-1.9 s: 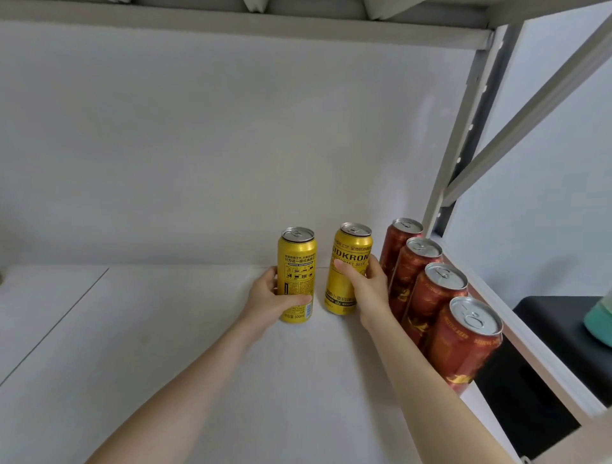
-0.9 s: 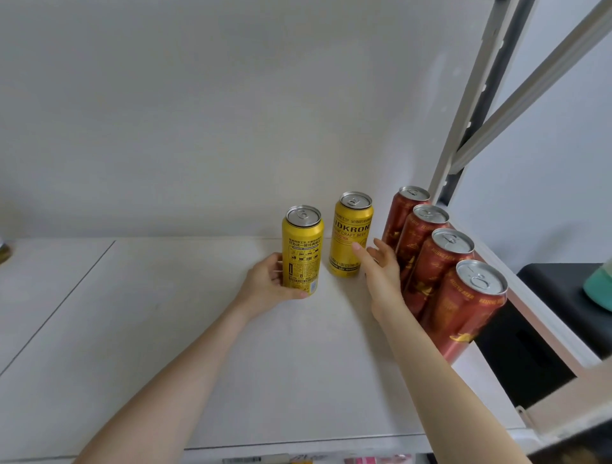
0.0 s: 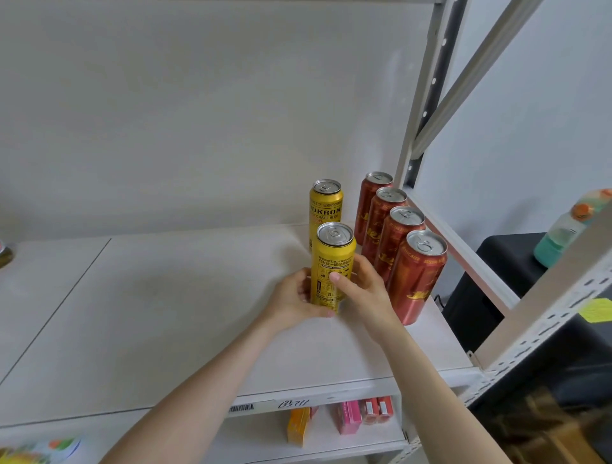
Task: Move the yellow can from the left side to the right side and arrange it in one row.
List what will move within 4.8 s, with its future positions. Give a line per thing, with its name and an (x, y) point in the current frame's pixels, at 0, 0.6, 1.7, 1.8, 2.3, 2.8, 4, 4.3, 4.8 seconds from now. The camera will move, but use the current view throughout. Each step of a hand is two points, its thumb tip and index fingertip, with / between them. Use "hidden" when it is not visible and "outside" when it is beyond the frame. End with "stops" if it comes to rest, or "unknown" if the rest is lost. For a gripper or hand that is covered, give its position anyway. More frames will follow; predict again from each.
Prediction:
yellow can: (332, 267) (336, 246) (332, 239) stops
left hand: (331, 316)/(321, 279) (333, 292)/(323, 263) (311, 287)/(301, 257) (300, 290)/(291, 262) (230, 329)/(227, 297) (163, 404)/(166, 360) outside outside outside
right hand: (329, 274)/(336, 255) (333, 253)/(341, 233) (329, 243)/(341, 231) (329, 246)/(347, 235) (310, 331)/(339, 298) (267, 413)/(303, 361) outside outside outside

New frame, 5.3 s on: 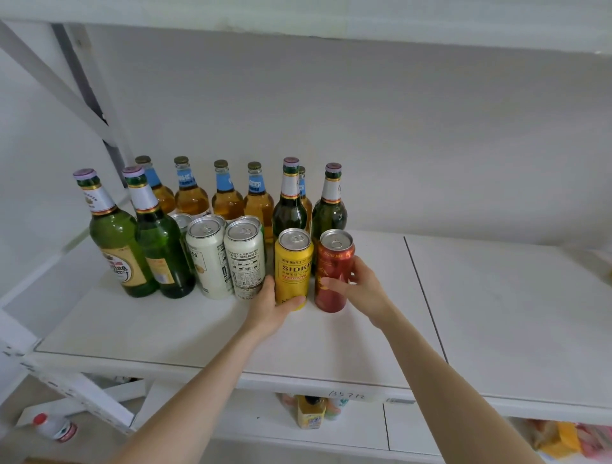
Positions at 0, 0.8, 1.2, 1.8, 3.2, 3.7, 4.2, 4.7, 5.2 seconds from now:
yellow can: (293, 268) (277, 302) (258, 338) (314, 380) outside outside outside outside outside
red can: (334, 271) (344, 306) (338, 333) (407, 392) outside outside outside outside outside
left hand: (306, 297)/(286, 279) (297, 331)/(279, 297) (277, 363)/(266, 330) (336, 410)/(320, 367) outside outside outside outside outside
right hand: (322, 280)/(333, 261) (337, 303)/(342, 289) (330, 321)/(340, 315) (399, 378)/(401, 365) outside outside outside outside outside

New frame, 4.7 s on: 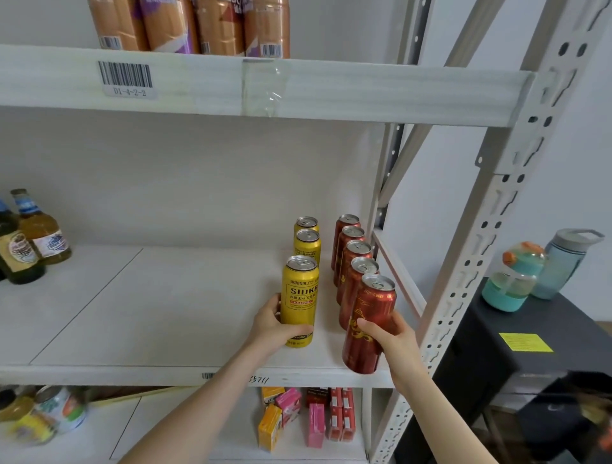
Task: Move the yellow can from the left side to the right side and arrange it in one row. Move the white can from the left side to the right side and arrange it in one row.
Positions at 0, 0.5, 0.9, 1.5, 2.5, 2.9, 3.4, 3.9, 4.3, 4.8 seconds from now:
yellow can: (299, 300) (302, 303) (300, 302) (306, 292) (306, 279) stops
left hand: (315, 330)/(298, 300) (318, 332)/(299, 302) (312, 335)/(297, 303) (311, 323)/(297, 295) (313, 311)/(299, 284) (298, 319)/(287, 294) (257, 363)/(247, 331) (182, 403)/(176, 360) (82, 403)/(86, 358) (7, 370)/(17, 330)
right hand: (357, 323)/(368, 306) (351, 331)/(366, 312) (351, 338)/(367, 315) (351, 344)/(369, 319) (352, 345)/(369, 320) (352, 344)/(374, 322) (342, 384)/(370, 347) (250, 403)/(278, 351) (141, 396)/(176, 346) (66, 386)/(108, 341)

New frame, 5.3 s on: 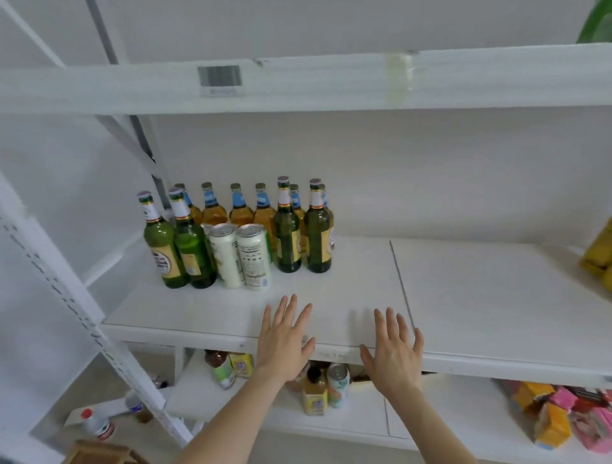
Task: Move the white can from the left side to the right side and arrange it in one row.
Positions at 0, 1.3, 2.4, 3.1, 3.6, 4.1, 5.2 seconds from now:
white can: (227, 255) (232, 257) (220, 271) (182, 302) (194, 318) (283, 330) (564, 321)
white can: (253, 256) (252, 255) (245, 264) (208, 304) (211, 329) (333, 355) outside
left hand: (314, 332)/(309, 298) (235, 283)/(222, 261) (230, 291)/(224, 271) (189, 321)/(191, 298) (199, 339)/(203, 308) (294, 355)/(288, 316) (585, 350)/(553, 317)
right hand: (361, 347)/(380, 313) (251, 265)/(271, 250) (248, 260)/(256, 254) (229, 286)/(237, 289) (242, 303)/(251, 305) (344, 320)/(349, 318) outside

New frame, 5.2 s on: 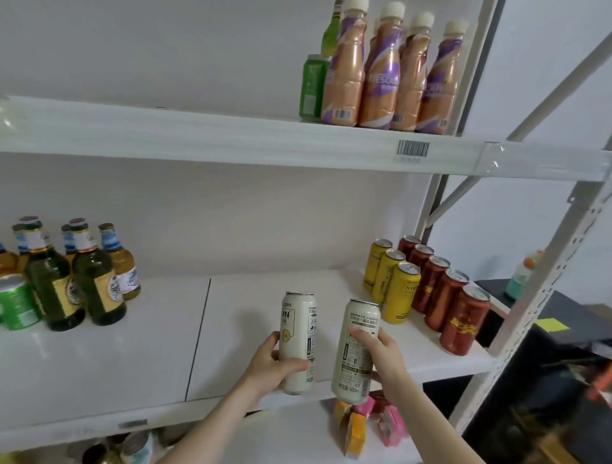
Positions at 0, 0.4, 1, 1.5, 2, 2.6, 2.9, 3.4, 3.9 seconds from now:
white can: (298, 342) (360, 340) (331, 282) (318, 271) (313, 273) (312, 276) (311, 278) (332, 292) (355, 288)
white can: (356, 351) (404, 340) (363, 286) (351, 269) (344, 268) (345, 268) (344, 263) stops
left hand: (309, 367)/(298, 340) (378, 360)/(354, 337) (345, 299)/(327, 285) (332, 288)/(313, 274) (326, 290)/(307, 275) (326, 296)/(308, 279) (321, 304)/(306, 286) (344, 319)/(324, 300) (360, 318)/(346, 297)
right hand: (350, 332)/(352, 329) (398, 322)/(397, 318) (358, 273)/(359, 269) (345, 261)/(349, 256) (336, 267)/(343, 256) (340, 269)/(348, 258) (351, 279)/(358, 273) (349, 301)/(352, 287) (357, 291)/(357, 277)

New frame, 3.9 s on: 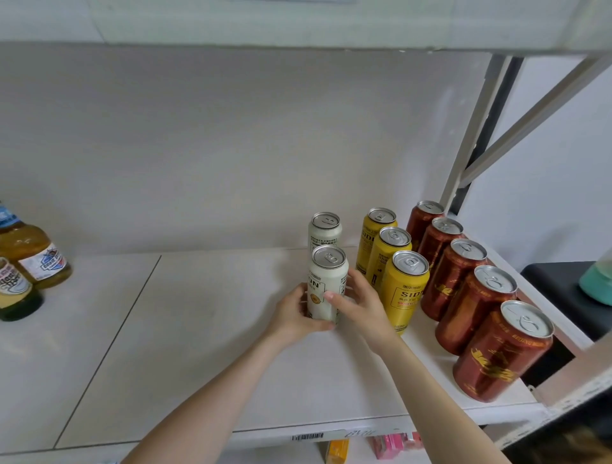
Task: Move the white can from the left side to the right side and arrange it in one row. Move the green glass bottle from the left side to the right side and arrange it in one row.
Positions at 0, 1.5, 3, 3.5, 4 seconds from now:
left hand: (334, 328)/(322, 292) (289, 322)/(284, 298) outside outside outside
right hand: (324, 293)/(331, 269) (326, 299)/(344, 279) outside/(106, 401) outside outside

